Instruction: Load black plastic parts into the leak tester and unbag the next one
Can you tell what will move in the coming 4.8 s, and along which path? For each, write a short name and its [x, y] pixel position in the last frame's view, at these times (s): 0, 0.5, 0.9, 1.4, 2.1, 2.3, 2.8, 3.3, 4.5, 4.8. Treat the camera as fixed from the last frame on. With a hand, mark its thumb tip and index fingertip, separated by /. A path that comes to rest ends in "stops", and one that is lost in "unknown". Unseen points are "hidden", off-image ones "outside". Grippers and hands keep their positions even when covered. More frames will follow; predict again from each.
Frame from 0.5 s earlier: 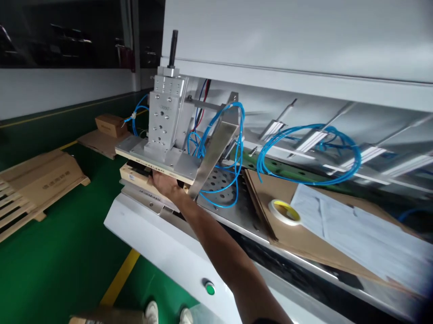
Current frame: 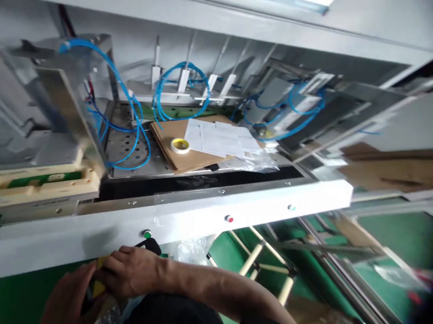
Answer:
long black plastic part: [122, 265] [171, 211] [198, 209] [200, 208] [194, 206] [194, 206] [192, 206] [190, 204] [198, 206] [196, 210]
left hand: [98, 292]/[95, 266] [161, 221]/[152, 205] [184, 214]/[184, 200] [186, 211]/[186, 200] [167, 226]/[172, 222] [168, 222]/[172, 221] [168, 215]/[168, 218] [164, 209]/[161, 203] [185, 215]/[187, 204] [186, 216]/[188, 209]
right hand: [104, 285]/[97, 271] [202, 225]/[198, 218] [206, 227]/[200, 218] [205, 227]/[200, 218] [208, 223]/[202, 216] [204, 228]/[202, 215] [215, 211]/[208, 209] [212, 202]/[202, 194] [206, 218]/[199, 209] [197, 219]/[189, 212]

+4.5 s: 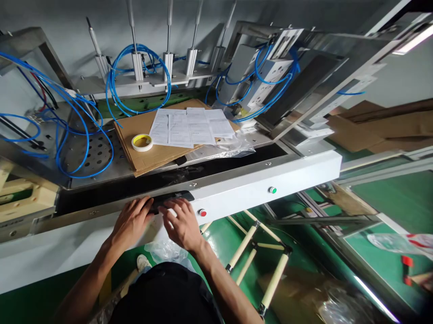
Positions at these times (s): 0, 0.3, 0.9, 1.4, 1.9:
clear plastic bag: [157, 212] [157, 213] [162, 192] [160, 194] [160, 202]
left hand: [150, 212]/[154, 200] [149, 214]/[154, 205] [144, 202]/[145, 201] [150, 212]/[149, 199] [145, 212]/[148, 206]
right hand: [168, 213]/[158, 205] [161, 214]/[152, 209] [156, 202]/[153, 194] [153, 202]/[153, 196] [165, 219]/[163, 212]

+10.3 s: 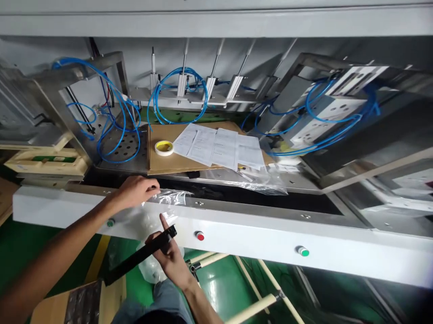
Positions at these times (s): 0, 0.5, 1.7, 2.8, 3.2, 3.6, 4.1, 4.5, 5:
long black plastic part: [140, 256] [146, 226] [146, 224] [50, 148] [50, 148] [56, 150] [60, 155] hidden hidden
clear plastic bag: [162, 203] [158, 194] stops
left hand: [156, 190]/[156, 191] [146, 197]/[148, 193] [118, 231]/[131, 208] [80, 220]/[83, 210] [72, 216]/[74, 206] [48, 162]/[45, 154] [64, 213]/[61, 199] [105, 238]/[108, 226] [108, 240]/[105, 224]
right hand: [151, 246]/[154, 217] [161, 218]/[168, 202] [152, 218]/[157, 202] [48, 147]/[58, 139] [49, 148]/[57, 138] [70, 163]/[73, 151] [96, 225]/[92, 215] [221, 245]/[228, 244] [286, 259]/[297, 255]

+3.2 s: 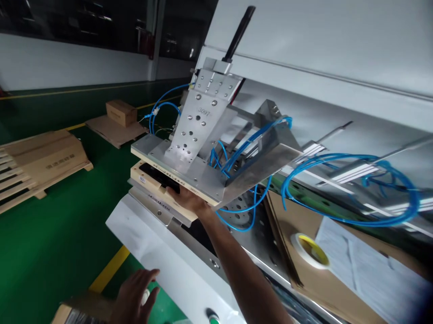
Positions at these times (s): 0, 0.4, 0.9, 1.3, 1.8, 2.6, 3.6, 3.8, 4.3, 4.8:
long black plastic part: [162, 179] [164, 182] [165, 190] hidden hidden hidden hidden hidden hidden hidden
left hand: [156, 289]/[161, 273] [157, 199]/[155, 184] [145, 271]/[153, 255] outside outside outside outside outside outside/[270, 317] [266, 322]/[252, 310]
right hand: [166, 182]/[173, 170] [172, 205]/[178, 190] outside outside outside outside outside outside outside outside

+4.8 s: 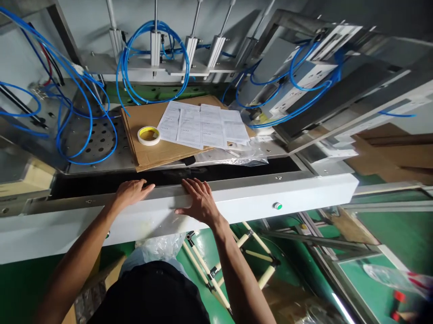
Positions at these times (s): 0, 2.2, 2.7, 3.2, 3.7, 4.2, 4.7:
clear plastic bag: hidden [112, 323] outside outside outside outside outside
left hand: [150, 185]/[147, 186] outside outside outside outside outside outside

